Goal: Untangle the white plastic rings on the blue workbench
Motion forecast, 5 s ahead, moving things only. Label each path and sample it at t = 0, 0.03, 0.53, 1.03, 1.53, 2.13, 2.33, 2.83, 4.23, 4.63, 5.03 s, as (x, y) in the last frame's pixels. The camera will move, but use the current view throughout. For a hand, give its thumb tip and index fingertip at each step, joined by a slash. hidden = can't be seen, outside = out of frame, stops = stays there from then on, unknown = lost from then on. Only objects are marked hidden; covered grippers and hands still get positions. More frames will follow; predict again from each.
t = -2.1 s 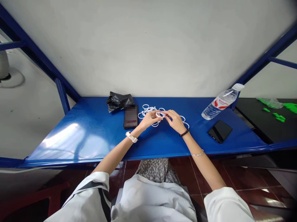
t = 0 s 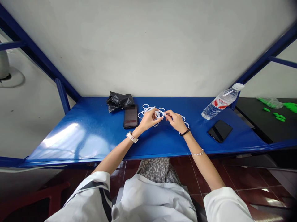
left hand: (163, 117)/(160, 112) (163, 117)/(160, 113) (165, 120)/(158, 118) (166, 121)/(160, 116) (165, 122)/(163, 114) (163, 122)/(165, 113) (163, 121)/(165, 113) (164, 122)/(166, 114) (164, 122)/(165, 115) (164, 119)/(161, 113) (164, 118)/(159, 119)
right hand: (165, 115)/(164, 115) (165, 115)/(164, 115) (163, 119)/(162, 119) (164, 119)/(164, 122) (165, 119)/(166, 123) (164, 119)/(166, 124) (164, 119)/(165, 124) (164, 119)/(167, 125) (164, 120)/(167, 125) (164, 118)/(164, 119) (165, 115)/(165, 121)

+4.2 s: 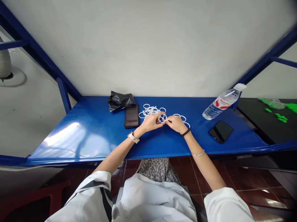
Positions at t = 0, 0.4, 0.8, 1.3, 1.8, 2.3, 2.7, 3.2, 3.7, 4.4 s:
left hand: (165, 122)/(166, 115) (165, 119)/(162, 114) (165, 119)/(160, 119) (164, 120)/(155, 121) (163, 121)/(155, 120) (164, 124)/(156, 123) stops
right hand: (165, 120)/(168, 125) (165, 118)/(164, 119) (166, 115)/(166, 121) (165, 116)/(164, 118) (165, 117)/(162, 119) (162, 119)/(164, 124) (162, 119)/(165, 125) stops

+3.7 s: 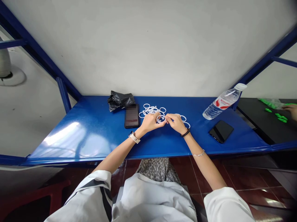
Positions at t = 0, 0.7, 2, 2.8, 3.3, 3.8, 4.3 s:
left hand: (166, 121)/(159, 120) (165, 121)/(157, 122) (157, 115)/(153, 110) (168, 119)/(166, 117) (166, 118)/(165, 113) (166, 119)/(164, 115) (164, 121)/(160, 121)
right hand: (164, 116)/(168, 123) (164, 118)/(167, 124) (179, 114)/(174, 112) (164, 119)/(165, 118) (164, 118)/(165, 115) (163, 119)/(164, 120) (162, 122)/(165, 123)

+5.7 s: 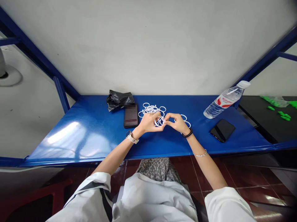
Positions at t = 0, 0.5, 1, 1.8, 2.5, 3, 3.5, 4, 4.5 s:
white plastic ring: (159, 121) (159, 121) (160, 123) (161, 122) (159, 121) (160, 122) (160, 122) (161, 115) hidden
left hand: (164, 123)/(156, 121) (164, 123)/(159, 120) (164, 124)/(158, 123) (165, 123)/(156, 124) (163, 124)/(157, 122) (163, 125)/(157, 123) (163, 126)/(156, 124) (163, 120)/(158, 115) (158, 118)/(154, 112)
right hand: (162, 122)/(165, 123) (164, 121)/(163, 119) (164, 119)/(164, 124) (164, 118)/(166, 120) (163, 119)/(165, 122) (163, 121)/(167, 124) (163, 121)/(167, 125) (166, 113)/(166, 117) (178, 117)/(176, 114)

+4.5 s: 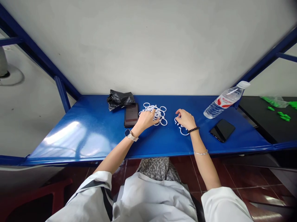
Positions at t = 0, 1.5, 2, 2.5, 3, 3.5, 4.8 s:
left hand: (159, 118)/(154, 112) (165, 122)/(166, 115) (164, 112)/(165, 116) (164, 114)/(158, 119) (165, 116)/(156, 121) (167, 119)/(158, 122) (168, 122)/(161, 122)
right hand: (178, 117)/(176, 114) (165, 120)/(163, 119) (167, 120)/(165, 121) (166, 120)/(166, 119) (166, 120)/(165, 120) (165, 122)/(165, 126) (164, 121)/(166, 125)

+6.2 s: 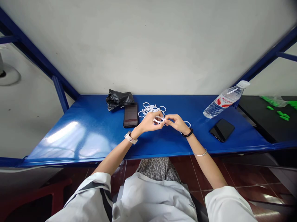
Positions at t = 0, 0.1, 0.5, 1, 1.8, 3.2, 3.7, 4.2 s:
left hand: (166, 122)/(161, 121) (165, 122)/(161, 120) (164, 122)/(162, 118) (166, 122)/(163, 119) (164, 120)/(165, 113) (150, 114)/(156, 113) (149, 113)/(155, 112) (166, 116)/(164, 113)
right hand: (164, 120)/(165, 125) (164, 120)/(164, 124) (165, 119)/(164, 120) (165, 118)/(167, 122) (165, 119)/(166, 120) (174, 115)/(177, 118) (172, 119)/(169, 118) (165, 116)/(164, 117)

